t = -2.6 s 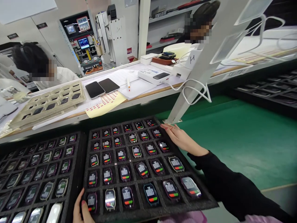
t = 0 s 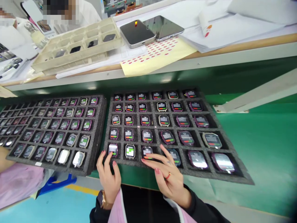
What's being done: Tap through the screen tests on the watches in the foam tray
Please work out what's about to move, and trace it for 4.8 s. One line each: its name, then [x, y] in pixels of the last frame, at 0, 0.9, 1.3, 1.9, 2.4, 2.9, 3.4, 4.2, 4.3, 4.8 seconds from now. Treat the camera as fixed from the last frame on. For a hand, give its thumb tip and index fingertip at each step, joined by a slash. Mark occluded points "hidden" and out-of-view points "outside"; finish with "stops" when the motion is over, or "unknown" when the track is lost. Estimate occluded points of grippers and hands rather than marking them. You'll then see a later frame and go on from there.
left hand: [113, 163]/[111, 153] [115, 162]/[115, 155] [142, 172]/[150, 168] [148, 169]/[150, 158] [148, 168]/[149, 157] [149, 167]/[153, 156] [149, 167]/[150, 155] [149, 167]/[152, 155] [149, 167]/[152, 155] [149, 166]/[149, 157]
right hand: [157, 168]/[145, 162] [164, 169]/[152, 159] [193, 177]/[182, 163] [227, 182]/[215, 165] [251, 185]/[239, 168] [266, 185]/[248, 167] outside/[259, 174] [264, 154]/[236, 139] [263, 154]/[235, 139] [258, 154]/[232, 141]

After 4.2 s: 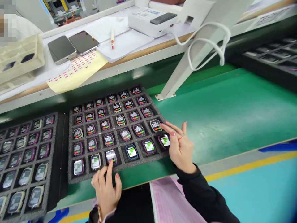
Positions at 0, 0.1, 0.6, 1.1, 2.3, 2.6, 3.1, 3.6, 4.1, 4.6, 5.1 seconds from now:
black foam tray of smartwatches: [116, 129] [116, 129] [116, 129] [116, 129] [116, 129] [116, 129] [116, 129] [115, 132] [117, 129] [126, 147] [124, 148]
left hand: [114, 173]/[110, 161] [114, 172]/[111, 161] [114, 172]/[110, 163] [113, 173]/[110, 165] [105, 180]/[108, 173] [77, 172]/[74, 163] [78, 167]/[75, 155] [72, 167]/[65, 157] [67, 164]/[69, 155] [67, 181]/[71, 171] [76, 155]/[74, 147]
right hand: [173, 133]/[159, 127] [173, 132]/[158, 126] [172, 134]/[158, 128] [161, 138]/[148, 132] [117, 152]/[108, 146] [107, 154]/[102, 151] [87, 162]/[85, 157] [132, 136]/[133, 139] [159, 126]/[157, 114] [178, 143]/[174, 131] [170, 139]/[159, 136]

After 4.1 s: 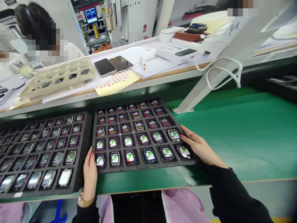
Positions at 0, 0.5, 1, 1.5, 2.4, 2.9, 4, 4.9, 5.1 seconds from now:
black foam tray of smartwatches: [135, 133] [143, 151] [143, 149] [145, 150] [141, 151] [141, 151] [138, 151] stops
left hand: [92, 154]/[92, 148] [91, 168]/[92, 162] [101, 147]/[97, 141] [100, 149]/[97, 143] [103, 155]/[103, 146] [104, 156]/[106, 147] [95, 154]/[97, 148] stops
right hand: [179, 135]/[177, 124] [200, 153]/[195, 142] [192, 145]/[179, 143] [174, 145]/[165, 141] [138, 151]/[131, 147] [129, 153]/[123, 149] [119, 139]/[115, 136] [108, 141]/[106, 136] [116, 140]/[112, 136]

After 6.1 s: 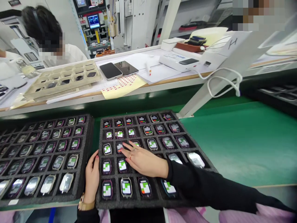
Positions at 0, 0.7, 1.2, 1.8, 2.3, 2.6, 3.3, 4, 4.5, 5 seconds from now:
right hand: [126, 158]/[120, 150] [154, 139]/[147, 133] [169, 137]/[161, 134] [184, 134]/[178, 139] [178, 119]/[170, 121] [170, 121]/[162, 119] [149, 125]/[143, 123] [129, 128]/[126, 127] [119, 129]/[117, 130] [109, 131]/[107, 128]

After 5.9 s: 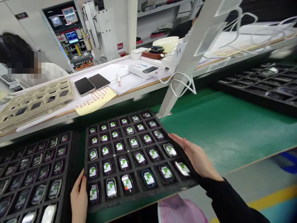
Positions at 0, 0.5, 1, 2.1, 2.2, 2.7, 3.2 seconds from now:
black foam tray of smartwatches: [130, 153] [128, 146] [125, 147] stops
purple smartwatch body: [94, 193] [91, 184] [95, 187] [113, 142] [110, 135] [104, 129] [107, 130]
purple smartwatch body: [182, 168] [182, 168] [172, 159] [131, 134] [126, 130] [118, 123] [121, 125]
left hand: [84, 176]/[84, 171] [87, 180]/[85, 175] [99, 192]/[96, 176] [119, 147]/[113, 128] [112, 137]/[110, 123] [104, 132]/[101, 118] [105, 132]/[105, 119]
right hand: [180, 138]/[168, 134] [179, 145]/[180, 156] [173, 152]/[171, 155] [128, 136]/[125, 128] [121, 130]/[119, 123] [116, 125]/[113, 117] [115, 124]/[115, 119]

